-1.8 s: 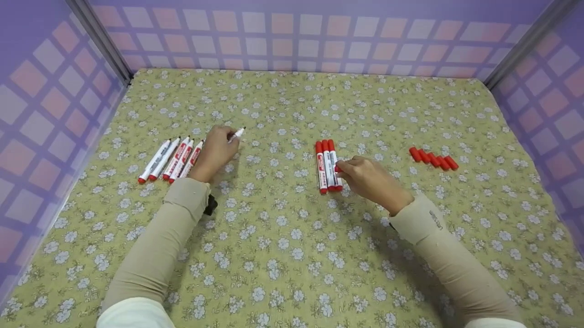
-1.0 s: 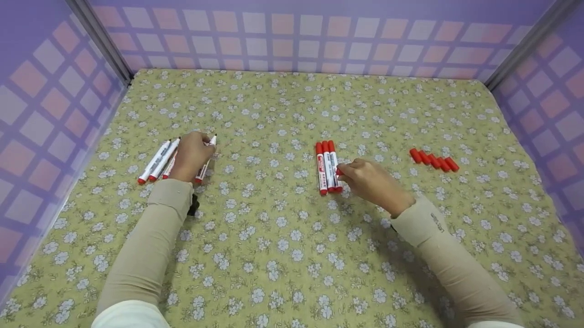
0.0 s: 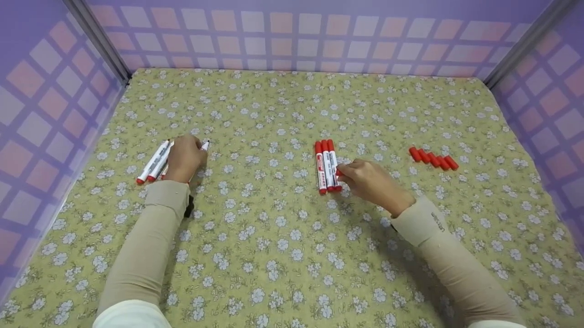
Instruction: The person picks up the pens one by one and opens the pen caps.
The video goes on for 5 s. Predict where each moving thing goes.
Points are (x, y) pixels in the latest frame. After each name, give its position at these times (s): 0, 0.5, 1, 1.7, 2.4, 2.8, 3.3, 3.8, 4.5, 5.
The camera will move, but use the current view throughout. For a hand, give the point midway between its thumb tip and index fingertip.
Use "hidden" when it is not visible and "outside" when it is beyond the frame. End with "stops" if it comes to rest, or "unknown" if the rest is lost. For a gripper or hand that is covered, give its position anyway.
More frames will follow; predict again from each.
white marker pen: (204, 148) (205, 146) (201, 153) (196, 163) stops
red pen cap: (339, 171) (347, 169) (373, 165) (412, 161) (449, 151) (452, 154) (457, 156) stops
left hand: (195, 149) (201, 141) (217, 133) (282, 153) (303, 158) (306, 159) (313, 158) stops
right hand: (334, 172) (341, 169) (368, 165) (406, 160) (445, 148) (447, 152) (452, 153) stops

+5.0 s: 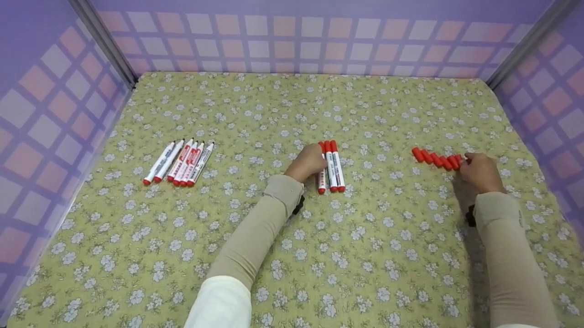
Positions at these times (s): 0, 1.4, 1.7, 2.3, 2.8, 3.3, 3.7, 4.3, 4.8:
white marker pen with red label: (321, 173) (307, 162) (309, 146) (313, 142) (323, 147) (326, 150) (329, 156) (331, 161) (331, 163)
red pen cap: (322, 147) (318, 140) (318, 135) (327, 139) (336, 146) (339, 151) (338, 156) (338, 161) (339, 163)
left hand: (320, 160) (308, 153) (310, 139) (315, 140) (323, 145) (328, 151) (330, 156) (331, 160) (332, 163)
right hand: (459, 155) (446, 145) (430, 139) (381, 137) (347, 144) (330, 150) (331, 160) stops

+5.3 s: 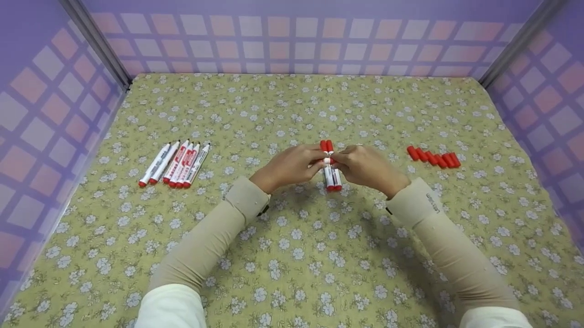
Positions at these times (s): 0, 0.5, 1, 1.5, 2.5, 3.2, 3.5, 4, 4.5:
white marker pen with red label: (325, 160) (310, 155) (285, 148) (254, 137) (180, 132) (159, 146) (156, 149) stops
left hand: (326, 159) (311, 155) (287, 148) (257, 135) (179, 126) (155, 145) stops
right hand: (327, 159) (332, 161) (335, 163) (335, 165) (336, 166) (337, 168) (336, 167) stops

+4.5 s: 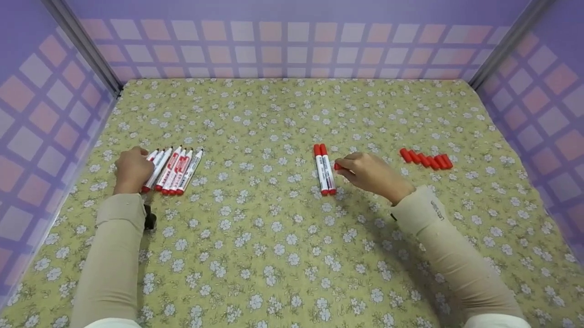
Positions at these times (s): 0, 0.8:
white marker pen with red label: (150, 159) (140, 171)
red pen cap: (338, 167) (368, 152)
left hand: (144, 154) (198, 136)
right hand: (333, 167) (361, 152)

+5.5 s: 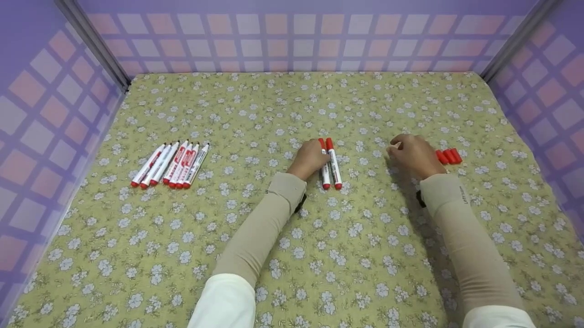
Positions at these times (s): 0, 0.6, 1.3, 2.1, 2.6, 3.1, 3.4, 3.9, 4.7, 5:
white marker pen: (325, 169) (318, 170) (316, 166) (320, 143) (322, 149) (317, 150) (315, 148) (315, 149) (319, 152) (320, 153)
red pen cap: (322, 144) (322, 144) (322, 143) (329, 137) (335, 143) (333, 148) (331, 148) (328, 148) stops
left hand: (322, 155) (319, 153) (314, 151) (320, 141) (326, 144) (322, 149) (319, 148) (319, 147) (320, 151) (320, 152)
right hand: (385, 145) (383, 145) (379, 145) (371, 141) (356, 138) (336, 145) (326, 148) (320, 148) (325, 152) (325, 153)

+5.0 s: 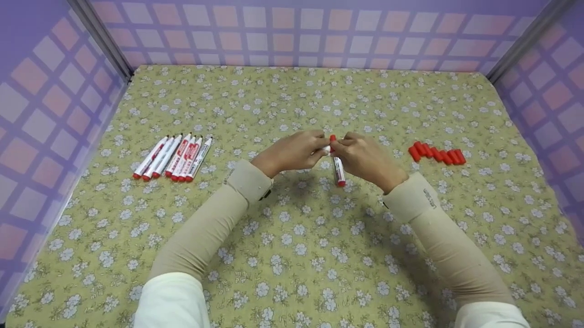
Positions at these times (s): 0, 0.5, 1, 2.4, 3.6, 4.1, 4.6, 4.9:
white marker pen: (325, 149) (325, 151) (325, 152) (309, 149) (227, 123) (193, 123) (172, 128) (158, 134)
left hand: (325, 149) (327, 149) (327, 152) (311, 148) (232, 120) (194, 119) (168, 126) (156, 130)

